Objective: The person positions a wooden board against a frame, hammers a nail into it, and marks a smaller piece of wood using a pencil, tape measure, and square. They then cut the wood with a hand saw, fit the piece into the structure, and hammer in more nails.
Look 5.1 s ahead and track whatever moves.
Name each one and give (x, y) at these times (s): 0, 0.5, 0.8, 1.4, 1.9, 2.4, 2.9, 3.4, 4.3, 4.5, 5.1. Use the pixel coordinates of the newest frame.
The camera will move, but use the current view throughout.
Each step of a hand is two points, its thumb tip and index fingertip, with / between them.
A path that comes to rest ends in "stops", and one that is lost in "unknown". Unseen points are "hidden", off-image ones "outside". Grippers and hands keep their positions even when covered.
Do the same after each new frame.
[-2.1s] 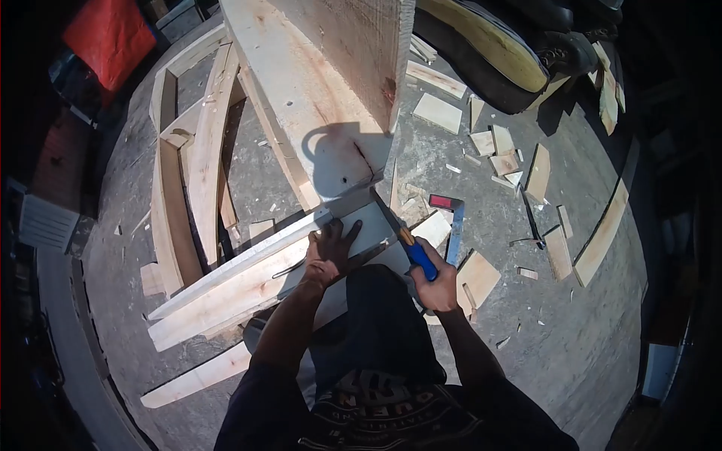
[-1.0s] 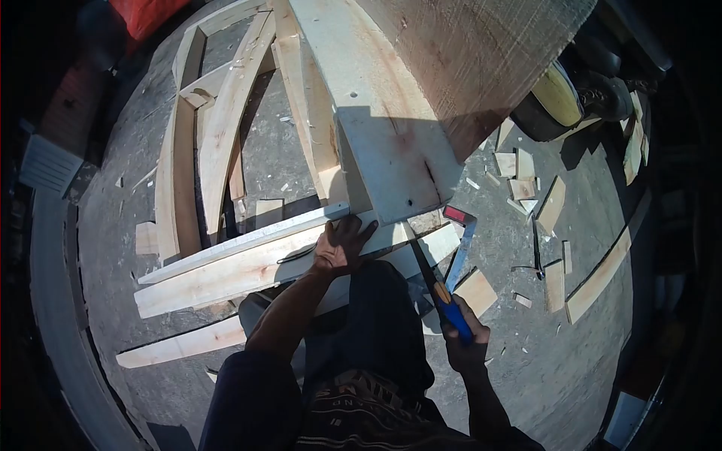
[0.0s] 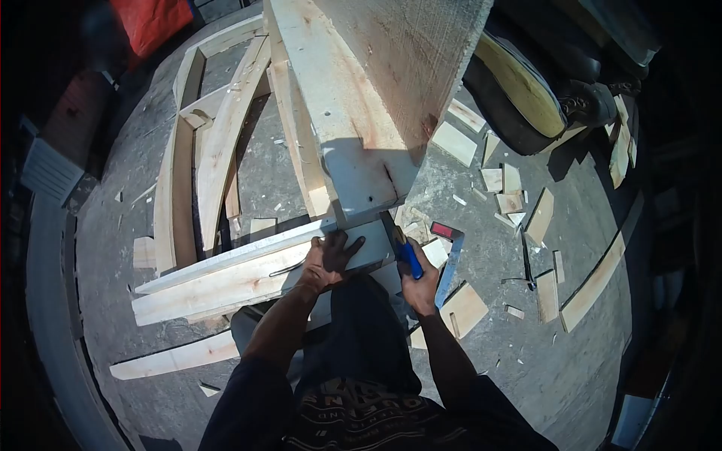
hand saw with blue and orange handle: (397, 239) (411, 272) (402, 258) (398, 242) (420, 291) (433, 327) (404, 258) (396, 235) (424, 306) (430, 318) (463, 255)
right hand: (404, 261)/(411, 237) (421, 298)/(427, 273) (414, 294)/(421, 266) (405, 266)/(412, 240) (433, 330)/(442, 303) (454, 393)/(466, 365) (415, 296)/(422, 268) (405, 260)/(409, 236) (439, 356)/(448, 327) (448, 372)/(457, 341) (461, 301)/(463, 280)

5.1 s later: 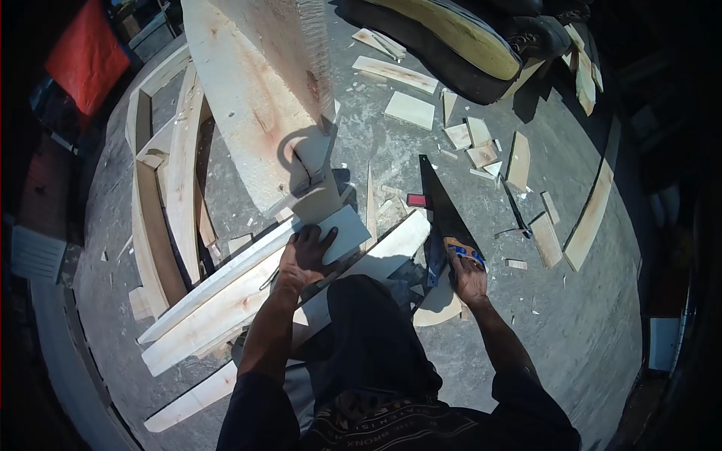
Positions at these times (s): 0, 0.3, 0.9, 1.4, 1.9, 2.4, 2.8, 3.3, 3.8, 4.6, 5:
hand saw with blue and orange handle: (447, 220) (470, 222) stops
long pale wooden board: (254, 293) (254, 293) (254, 293) (254, 293) (254, 293) (254, 293) (254, 293) (254, 293) (254, 293) (261, 286) (320, 255)
dark pencil: hidden (446, 285) (422, 261) (357, 295) (355, 264) (375, 215) (233, 308) (248, 292) (250, 295) (383, 232) (452, 180)
purple tape measure with yellow tape: hidden hidden hidden (320, 333) (248, 337) (201, 323) (206, 326) (211, 326) (211, 325) (253, 361) (267, 350)
left hand: (335, 262)/(333, 227) (337, 260)/(333, 224) (349, 301)/(348, 289) (332, 329)/(325, 312) (257, 335)/(253, 329) (211, 320)/(206, 323) (216, 327)/(208, 332) (218, 326)/(208, 332) (218, 326)/(209, 329) (259, 364)/(255, 358) (280, 353)/(270, 339)
right hand: (456, 268)/(452, 246) (445, 283)/(445, 275) (415, 264)/(427, 265) (349, 303)/(346, 309) (333, 273)/(343, 277) (364, 224)/(377, 207) (227, 299)/(235, 309) (229, 302)/(241, 301) (232, 303)/(244, 302) (363, 224)/(380, 224) (445, 169)/(442, 177)

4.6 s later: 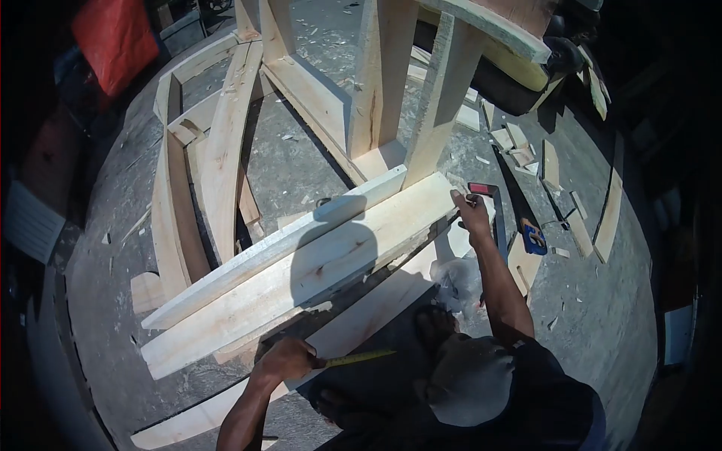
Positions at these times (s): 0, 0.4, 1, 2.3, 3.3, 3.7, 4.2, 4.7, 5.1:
long pale wooden board: (310, 276) (375, 247) (405, 213) (443, 192) (466, 176) stops
metal try square with red handle: (499, 212) (499, 212) (499, 212) (502, 197) (492, 230) (435, 211) (417, 228) (457, 181) (453, 181)
dark pencil: (469, 202) (514, 165) hidden (520, 246) (515, 240) (486, 213) (454, 251) (483, 218) (483, 207)
purple tape measure with yellow tape: (308, 361) (330, 346) (386, 269) (383, 318) stops
left hand: (319, 364)/(311, 357) (348, 348)/(334, 331) (395, 266)/(386, 264) (427, 229)/(432, 199) (466, 240)/(468, 209) (440, 199)/(437, 205) (450, 196)/(442, 207) (454, 242)/(460, 206) (455, 238)/(459, 203)
right hand: (453, 191)/(462, 197) (507, 155)/(504, 162) (514, 154)/(503, 159) (505, 247)/(513, 241) (509, 234)/(498, 232) (475, 223)/(485, 211) (452, 264)/(447, 261) (484, 212)/(475, 217) (479, 202)/(470, 209)

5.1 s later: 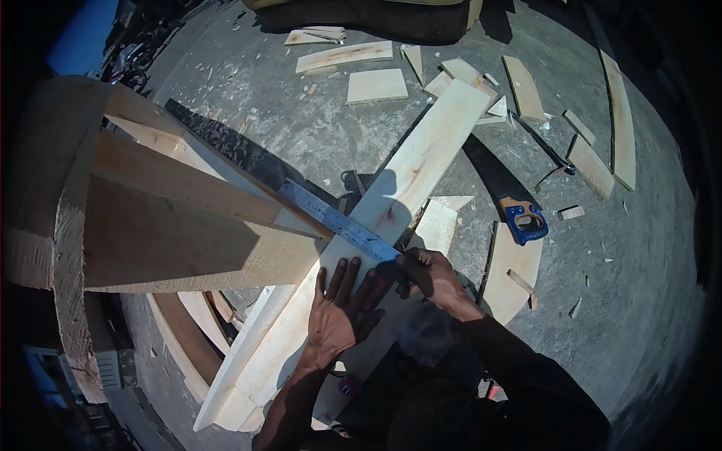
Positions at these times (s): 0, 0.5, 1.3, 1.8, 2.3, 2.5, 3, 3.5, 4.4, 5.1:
long pale wooden board: (372, 225) (372, 225) (372, 225) (372, 225) (372, 225) (372, 225) (360, 245) (366, 235) stops
metal try square with red handle: (359, 235) (358, 232) (352, 247) (428, 245) (401, 299) (386, 272) (386, 272) (450, 264) (349, 232) (352, 230)
dark pencil: (411, 255) (433, 226) (355, 216) (415, 254) (427, 250) (403, 290) (396, 278) (491, 279) (412, 227) (427, 221)
left hand: (380, 312)/(370, 269) (374, 303)/(370, 267) (366, 298)/(369, 269) (368, 297)/(376, 267) (364, 295)/(369, 266) (357, 294)/(365, 267) (355, 302)/(365, 276) (371, 302)/(373, 273) (394, 288)/(373, 248) (395, 282)/(371, 240)
right hand: (398, 255)/(394, 263) (424, 227)/(422, 221) (361, 216)/(354, 209) (392, 292)/(401, 256) (409, 274)/(418, 245) (395, 311)/(374, 291) (393, 308)/(390, 285) (483, 280)/(474, 274) (386, 263)/(390, 249) (406, 246)/(412, 232)

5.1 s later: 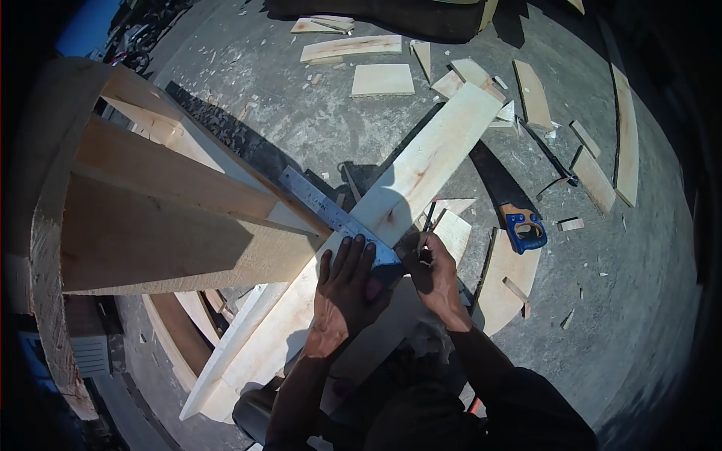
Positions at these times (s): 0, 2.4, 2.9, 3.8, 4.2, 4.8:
hand saw with blue and orange handle: (508, 197) (508, 197) (515, 209) (526, 306) (532, 348) (533, 327)
metal try square with red handle: (350, 229) (473, 223) stops
left hand: (391, 286)/(369, 241) (349, 299)/(343, 266) (347, 306)/(335, 274) (340, 308)/(330, 273) (345, 304)/(327, 267) (347, 307)/(325, 268)
right hand: (405, 249)/(412, 235) (499, 247)/(509, 235) (526, 215)/(537, 202) (545, 394)/(566, 346) (555, 432)/(564, 399) (564, 394)/(573, 374)

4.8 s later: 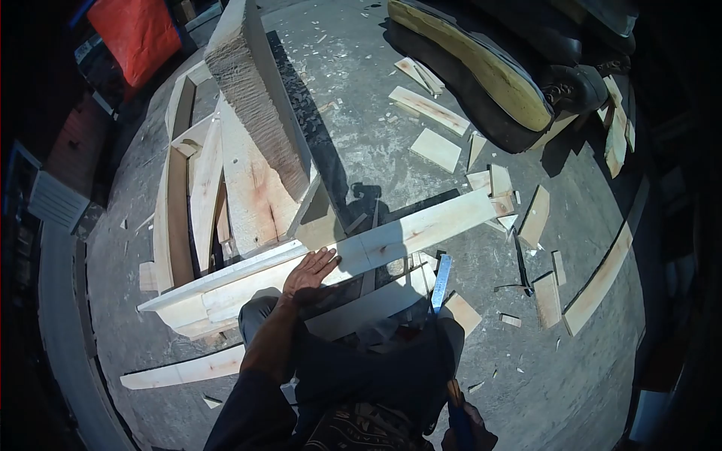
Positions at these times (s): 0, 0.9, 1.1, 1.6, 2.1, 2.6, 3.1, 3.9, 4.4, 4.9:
hand saw with blue and orange handle: (447, 361) (384, 303) (382, 298) (375, 274) (383, 294) (385, 309) (391, 316) (370, 249) (380, 259) (377, 265)
left hand: (338, 286)/(338, 255) (336, 284)/(339, 257) (334, 285)/(339, 256) (331, 286)/(336, 257) (324, 279)/(334, 261) (332, 284)/(332, 261) (330, 281)/(335, 257) (330, 286)/(334, 258) (334, 285)/(333, 253) (334, 290)/(335, 258)
right hand: (450, 420)/(462, 408) (404, 376)/(412, 349) (400, 367)/(410, 337) (393, 326)/(398, 297) (400, 344)/(405, 315) (402, 353)/(407, 326) (405, 357)/(413, 331) (371, 269)/(374, 244) (375, 273)/(378, 249) (374, 281)/(378, 255)

